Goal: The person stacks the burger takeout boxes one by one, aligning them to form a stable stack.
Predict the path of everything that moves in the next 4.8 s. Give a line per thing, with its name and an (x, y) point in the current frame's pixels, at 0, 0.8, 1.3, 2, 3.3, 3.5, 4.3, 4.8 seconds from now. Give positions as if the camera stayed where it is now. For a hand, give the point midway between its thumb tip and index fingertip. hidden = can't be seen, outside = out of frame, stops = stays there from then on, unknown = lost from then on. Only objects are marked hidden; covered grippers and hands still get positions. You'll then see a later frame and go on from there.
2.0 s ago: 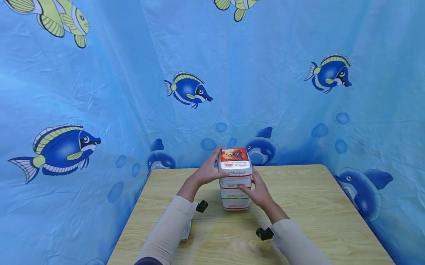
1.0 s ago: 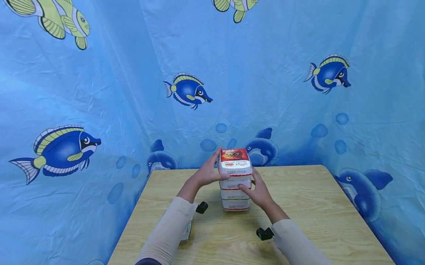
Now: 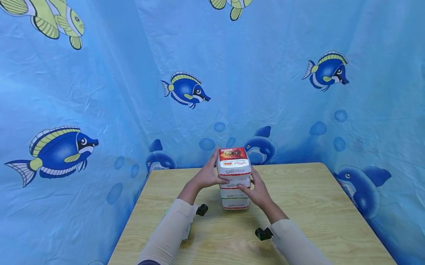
left hand: (228, 163) (228, 164) (227, 164) (227, 165) (223, 171) (222, 174) (197, 192) (172, 203)
right hand: (245, 173) (246, 173) (246, 172) (246, 173) (251, 172) (251, 170) (250, 163) (248, 161)

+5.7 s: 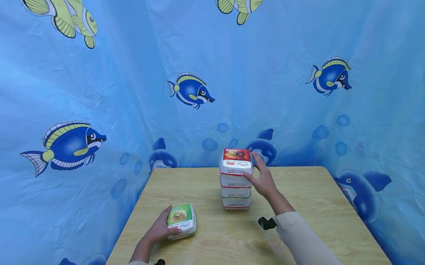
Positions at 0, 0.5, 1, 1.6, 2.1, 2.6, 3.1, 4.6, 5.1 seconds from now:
green-topped burger box: (182, 221) (186, 219) (183, 220) (182, 220) (184, 214) (183, 207) (187, 185) (191, 156) (193, 151)
left hand: (179, 218) (176, 221) (175, 227) (179, 225) (178, 223) (176, 218) (178, 195) (186, 159) (187, 153)

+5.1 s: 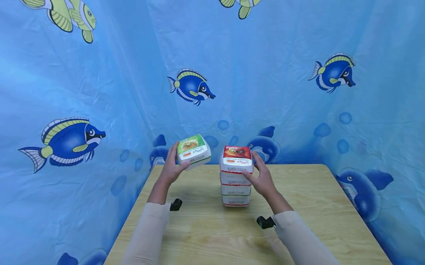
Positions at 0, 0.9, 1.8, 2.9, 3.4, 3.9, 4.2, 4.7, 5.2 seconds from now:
green-topped burger box: (194, 151) (206, 147) (219, 143) (230, 143) (234, 143) (236, 144) stops
left hand: (187, 150) (198, 143) (210, 140) (222, 138) (226, 139) unknown

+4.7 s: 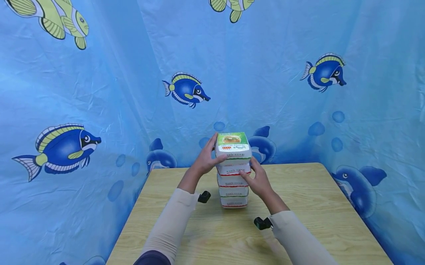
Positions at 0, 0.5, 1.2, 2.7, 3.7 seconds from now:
left hand: (225, 143) (224, 144) (226, 154) (229, 169) (229, 170)

